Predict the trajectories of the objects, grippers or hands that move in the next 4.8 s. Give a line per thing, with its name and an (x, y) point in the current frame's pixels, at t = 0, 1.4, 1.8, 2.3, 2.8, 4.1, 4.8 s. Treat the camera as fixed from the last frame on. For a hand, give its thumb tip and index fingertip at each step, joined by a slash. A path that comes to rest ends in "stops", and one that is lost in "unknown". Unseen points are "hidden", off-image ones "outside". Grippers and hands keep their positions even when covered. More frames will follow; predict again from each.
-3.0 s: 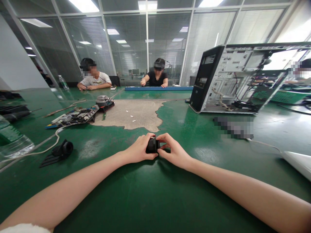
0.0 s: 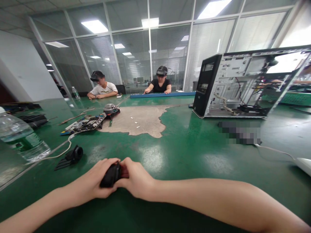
small black plastic device: (111, 175) (160, 150) stops
left hand: (113, 183)/(119, 162) (165, 161)/(165, 142) stops
right hand: (113, 188)/(117, 169) (164, 149)/(166, 147) (164, 152)/(165, 146) (164, 148)/(163, 146) stops

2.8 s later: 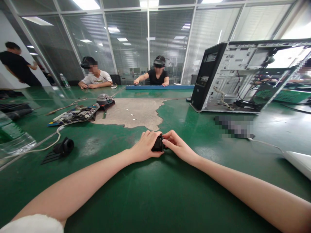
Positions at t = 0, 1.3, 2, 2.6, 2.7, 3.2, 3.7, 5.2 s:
small black plastic device: (158, 144) (158, 143) (158, 143) (157, 144) (156, 144) (152, 148) stops
left hand: (162, 153)/(163, 135) (162, 153)/(162, 135) (162, 153)/(162, 135) (161, 153)/(161, 135) (160, 153)/(160, 136) (156, 156)/(156, 139) stops
right hand: (163, 140)/(163, 139) (162, 141)/(162, 138) (163, 143)/(162, 140) (163, 143)/(161, 139) (162, 147)/(160, 140) (158, 148)/(157, 143) stops

